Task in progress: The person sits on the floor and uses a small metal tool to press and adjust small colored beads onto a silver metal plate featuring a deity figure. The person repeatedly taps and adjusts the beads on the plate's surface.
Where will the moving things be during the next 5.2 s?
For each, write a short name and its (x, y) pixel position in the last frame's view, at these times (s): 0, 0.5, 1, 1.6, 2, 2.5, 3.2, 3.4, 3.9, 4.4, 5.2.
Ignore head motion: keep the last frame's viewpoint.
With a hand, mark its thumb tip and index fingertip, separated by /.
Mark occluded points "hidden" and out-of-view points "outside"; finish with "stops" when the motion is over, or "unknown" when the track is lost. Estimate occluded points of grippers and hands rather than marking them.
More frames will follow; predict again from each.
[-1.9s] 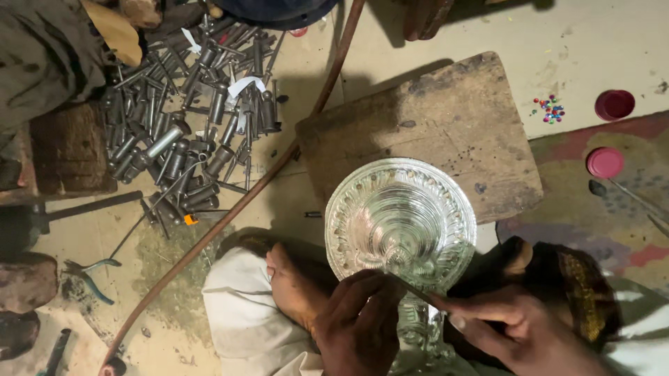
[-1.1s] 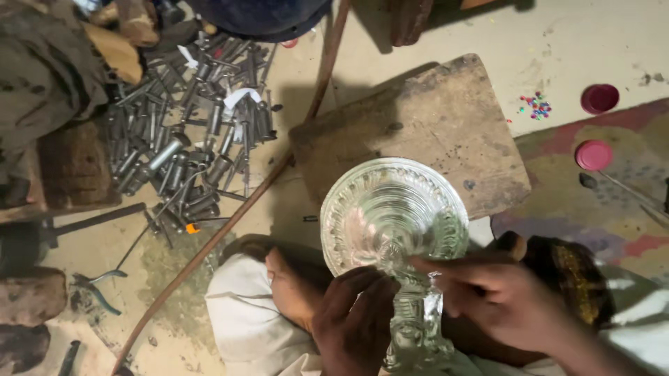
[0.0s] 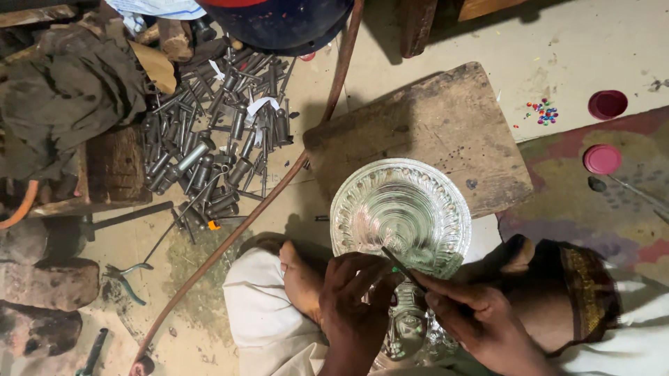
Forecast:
small flat metal file: (403, 269) (404, 277) (404, 271) (399, 264) (409, 282) (408, 280) (447, 239) (412, 270) (405, 265) (398, 256) (453, 236)
right hand: (432, 305)/(415, 277) (435, 317)/(414, 284) (430, 310)/(410, 277) (434, 318)/(420, 282) (432, 331)/(411, 281) (429, 322)/(409, 272) (482, 276)/(453, 245) (447, 308)/(430, 272) (431, 305)/(417, 277) (431, 313)/(419, 282) (509, 266)/(466, 236)

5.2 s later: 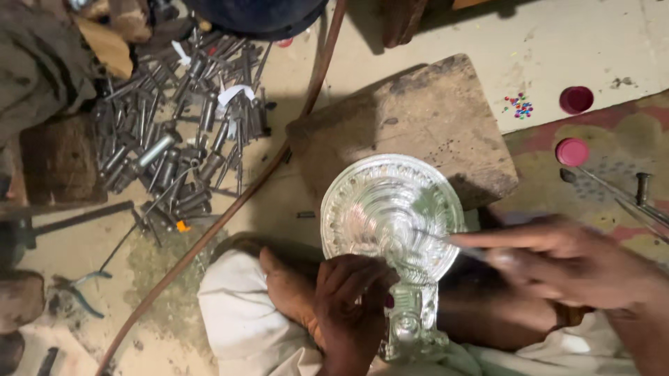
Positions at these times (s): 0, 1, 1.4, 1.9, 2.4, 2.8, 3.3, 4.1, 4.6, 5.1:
silver deity face plate: (395, 257) (390, 273) (388, 275) (392, 274) (390, 268) (391, 269) (374, 285) (349, 274) (375, 161) (358, 183)
small flat metal file: (447, 241) (415, 274) (409, 273) (393, 263) (405, 236) (433, 258) (491, 164) (346, 153) (478, 142) (415, 175)
left hand: (389, 282)/(384, 270) (391, 279)/(381, 273) (393, 279)/(374, 280) (392, 285)/(378, 284) (393, 279)/(386, 280) (395, 280)/(386, 275) (408, 363)/(319, 296) (303, 350)/(292, 322) (263, 163)/(272, 156) (339, 198)/(339, 187)
right hand: (503, 269)/(460, 241) (444, 325)/(427, 288) (461, 317)/(427, 286) (439, 315)/(407, 275) (452, 288)/(417, 249) (479, 305)/(451, 275) (508, 196)/(506, 178) (372, 165)/(368, 149) (485, 177)/(490, 156) (442, 217)/(432, 188)

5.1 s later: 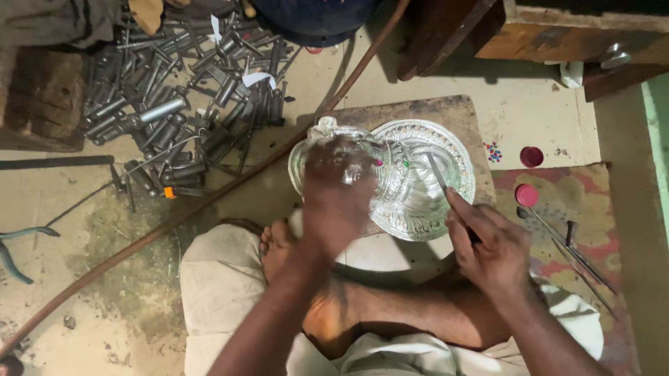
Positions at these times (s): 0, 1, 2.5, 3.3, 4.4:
small flat metal file: (439, 178) (408, 173) (411, 170) (405, 159) (396, 164)
left hand: (365, 185)/(368, 175) (397, 186)/(401, 175) stops
right hand: (453, 215)/(453, 189) (423, 206)/(413, 178) (433, 209)/(422, 182) (420, 189)/(408, 164) (433, 208)/(414, 176)

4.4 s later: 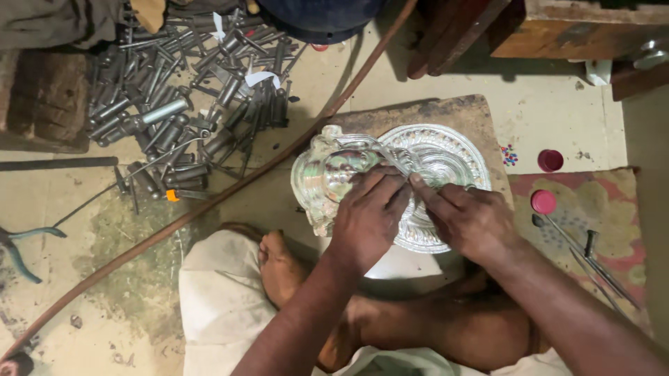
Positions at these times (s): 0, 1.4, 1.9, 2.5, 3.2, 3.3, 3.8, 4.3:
silver deity face plate: (392, 186) (392, 187) (382, 185) (390, 193) (432, 246) (436, 247) (482, 264) (483, 255)
small flat metal file: (402, 170) (420, 180) (519, 161) (460, 220) (509, 258) (501, 260) (475, 270) (465, 274)
left hand: (404, 202)/(409, 190) (407, 195)/(408, 184) (407, 192)/(405, 182) (299, 158)/(305, 165) (376, 307)/(380, 299) (384, 306)/(387, 298) (472, 270)/(472, 246) (481, 262)/(491, 253)
right hand: (443, 216)/(421, 184) (436, 218)/(424, 185) (538, 204)/(535, 173) (461, 260)/(463, 239) (511, 297)/(511, 275) (504, 301)/(503, 280) (484, 313)/(484, 286) (473, 306)/(474, 281)

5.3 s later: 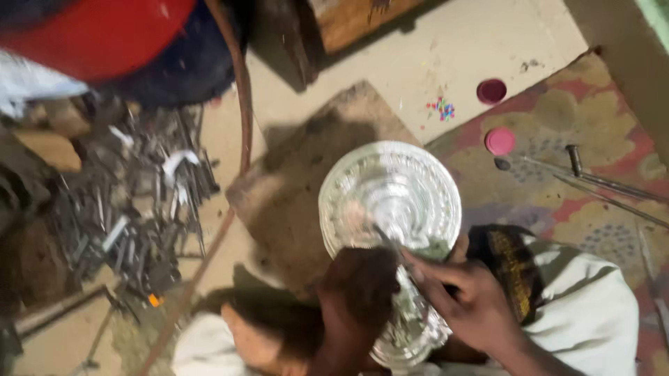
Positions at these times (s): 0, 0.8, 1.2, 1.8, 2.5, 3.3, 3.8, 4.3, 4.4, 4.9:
silver deity face plate: (395, 251) (384, 245) (381, 245) (382, 248) (385, 243) (383, 247) (369, 249) stops
small flat metal file: (389, 242) (417, 219) (400, 249) (399, 262) (395, 248) (460, 213) (402, 249) (403, 256) (393, 238) (394, 240)
left hand: (390, 280)/(393, 262) (381, 261)/(376, 254) (380, 261)/(377, 253) (376, 275)/(380, 252) (379, 275)/(384, 254) (378, 261)/(377, 247) (372, 256)/(376, 241) (371, 259)/(377, 246) (372, 262)/(378, 249) (377, 266)/(382, 253)
right hand: (428, 292)/(412, 267) (463, 241)/(437, 226) (438, 274)/(418, 256) (419, 293)/(409, 268) (420, 288)/(410, 263) (489, 247)/(471, 223) (417, 285)/(412, 259) (414, 290)/(411, 265) (410, 291)/(409, 263) (415, 298)/(408, 268)

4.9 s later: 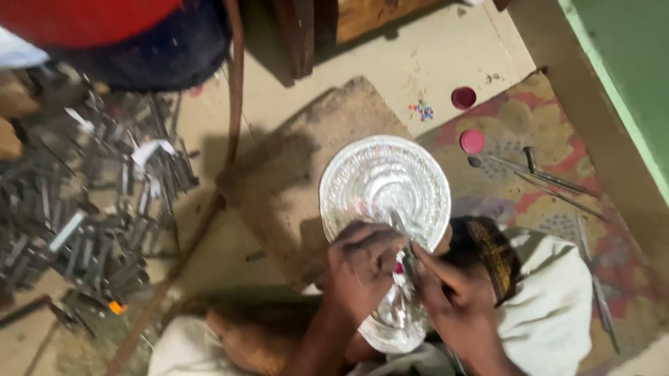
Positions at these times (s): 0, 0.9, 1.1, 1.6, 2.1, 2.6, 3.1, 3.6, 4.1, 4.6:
silver deity face plate: (388, 240) (401, 245) (399, 240) (390, 242) (380, 242) (383, 249) (385, 235) (383, 235) stops
small flat metal file: (402, 232) (414, 252) (414, 249) (422, 248) (405, 239) (407, 250) (409, 226) (402, 234) (405, 178) (388, 230)
left hand: (395, 255)/(403, 241) (401, 250)/(409, 238) (401, 252)/(410, 239) (393, 250)/(394, 242) (386, 263)/(388, 241) (386, 276)/(391, 246) (384, 269)/(388, 237) (385, 269)/(388, 235) (384, 272)/(384, 237) (382, 274)/(384, 237)
right hand: (425, 288)/(417, 259) (429, 285)/(424, 263) (436, 285)/(426, 262) (450, 289)/(445, 259) (435, 277)/(416, 251) (432, 278)/(409, 252) (452, 263)/(428, 239) (444, 260)/(406, 234) (445, 207)/(424, 184) (438, 260)/(405, 240)

